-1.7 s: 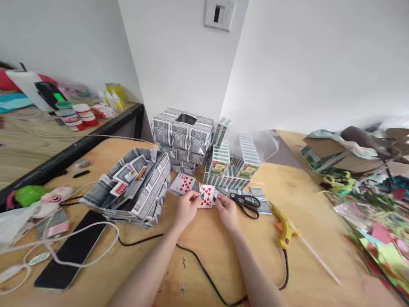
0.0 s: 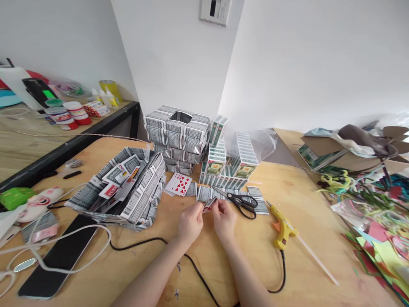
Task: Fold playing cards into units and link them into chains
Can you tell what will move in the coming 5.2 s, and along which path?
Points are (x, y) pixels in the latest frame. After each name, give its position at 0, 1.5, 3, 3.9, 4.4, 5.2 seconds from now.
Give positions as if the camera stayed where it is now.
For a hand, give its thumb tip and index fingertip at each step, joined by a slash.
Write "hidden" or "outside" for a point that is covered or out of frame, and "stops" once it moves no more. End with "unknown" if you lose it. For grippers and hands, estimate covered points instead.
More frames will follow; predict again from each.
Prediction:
ten of hearts playing card: (210, 204) (205, 199) (203, 201) (195, 209) (193, 207) (204, 206)
left hand: (198, 208)/(202, 217) (197, 204)/(198, 208) (197, 202)/(196, 202) (204, 205)/(202, 206) (200, 200)/(200, 197) (201, 205)/(203, 203)
right hand: (216, 202)/(213, 205) (212, 203)/(208, 203) (212, 202)/(205, 205) (202, 209)/(204, 215) (202, 208)/(199, 210) (211, 205)/(209, 205)

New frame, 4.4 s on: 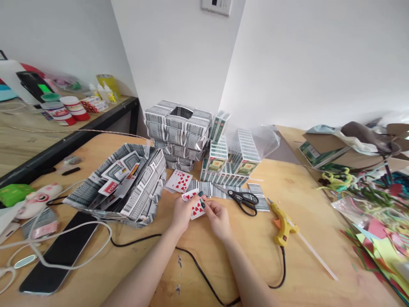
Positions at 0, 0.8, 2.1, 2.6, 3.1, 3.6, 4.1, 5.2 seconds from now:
ten of hearts playing card: (194, 204) (205, 203) (206, 202) (206, 202) (208, 202) (208, 202) (207, 203) (204, 206)
left hand: (201, 197)/(201, 194) (202, 202)/(204, 200) (199, 200)/(201, 198) (199, 200)/(201, 199) (203, 202)/(205, 200) (200, 206)/(204, 200) (198, 207)/(204, 201) (196, 196)/(198, 192)
right hand: (203, 206)/(200, 207) (212, 202)/(210, 202) (212, 204)/(210, 203) (213, 205)/(211, 202) (214, 205)/(212, 207) (215, 206)/(212, 208) (215, 204)/(212, 207) (212, 202)/(212, 208)

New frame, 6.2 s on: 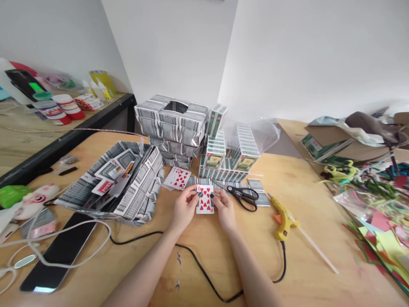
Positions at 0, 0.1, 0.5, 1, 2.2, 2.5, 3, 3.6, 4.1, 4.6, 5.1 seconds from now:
left hand: (199, 196)/(198, 186) (199, 196)/(199, 186) (199, 196)/(200, 189) (196, 196)/(202, 190) (197, 198)/(202, 191) (197, 197)/(203, 191) (197, 198)/(202, 193) stops

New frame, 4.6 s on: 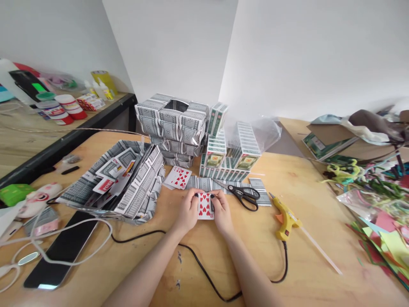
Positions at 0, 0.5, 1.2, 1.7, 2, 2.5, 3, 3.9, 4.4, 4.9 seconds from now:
ten of hearts playing card: (205, 206) (203, 206) (204, 207) (204, 209) (203, 210) (203, 207) (203, 207) (200, 206) (206, 196) (208, 196)
left hand: (196, 198)/(202, 195) (197, 196)/(202, 194) (198, 198)/(204, 196) (198, 199)/(203, 200) (199, 200)/(203, 204) (200, 194)/(200, 201) (201, 197)/(205, 197) (195, 196)/(200, 198) (200, 197)/(205, 194) (202, 199)/(205, 193)
right hand: (213, 197)/(210, 198) (211, 199)/(211, 199) (212, 199)/(211, 199) (214, 196)/(210, 198) (208, 197)/(207, 205) (211, 196)/(208, 202) (207, 198)/(202, 200) (206, 207)/(198, 200) (214, 197)/(209, 196) (213, 199)/(207, 195)

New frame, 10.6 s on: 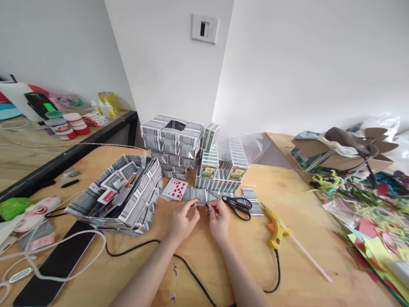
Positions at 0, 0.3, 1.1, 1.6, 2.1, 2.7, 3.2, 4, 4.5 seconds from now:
left hand: (195, 210)/(199, 201) (193, 207)/(195, 200) (193, 206)/(198, 200) (191, 205)/(196, 199) (195, 204)/(192, 192) (195, 207)/(194, 209) (199, 209)/(195, 210) (194, 205)/(195, 200) (190, 204)/(194, 200)
right hand: (212, 206)/(208, 207) (210, 206)/(209, 202) (204, 208)/(202, 206) (203, 207)/(200, 206) (204, 205)/(206, 207) (204, 208)/(205, 212) (205, 207)/(210, 212) (203, 207)/(202, 209) (202, 208)/(204, 203)

